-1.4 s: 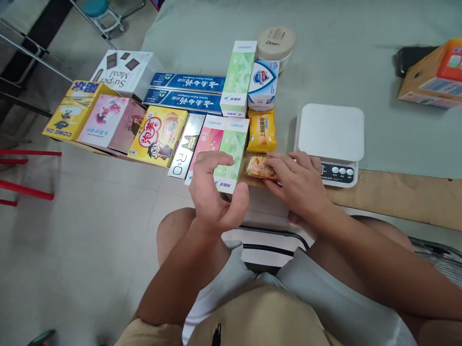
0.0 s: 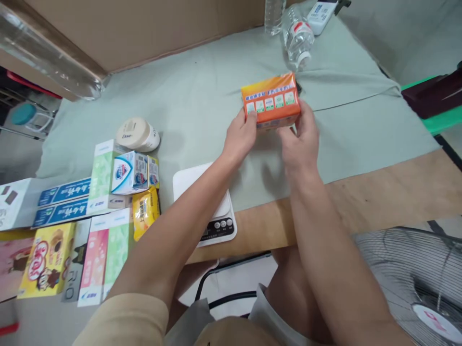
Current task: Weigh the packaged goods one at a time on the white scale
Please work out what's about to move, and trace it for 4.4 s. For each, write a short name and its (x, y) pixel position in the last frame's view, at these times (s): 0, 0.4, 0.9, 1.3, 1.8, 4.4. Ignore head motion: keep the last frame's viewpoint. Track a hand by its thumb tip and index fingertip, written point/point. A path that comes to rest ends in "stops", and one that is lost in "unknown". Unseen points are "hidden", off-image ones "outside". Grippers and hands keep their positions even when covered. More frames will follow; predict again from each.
orange wrapped soap pack: (271, 102) (164, 183) (190, 202) (192, 200) (190, 204) hidden
left hand: (251, 109)/(262, 108) (148, 193)/(168, 185) (167, 210)/(177, 196) (165, 210)/(170, 191) (157, 229)/(179, 206) outside
right hand: (280, 130)/(290, 99) (200, 197)/(199, 176) (219, 215)/(221, 195) (218, 215)/(221, 184) (207, 218)/(196, 184) outside

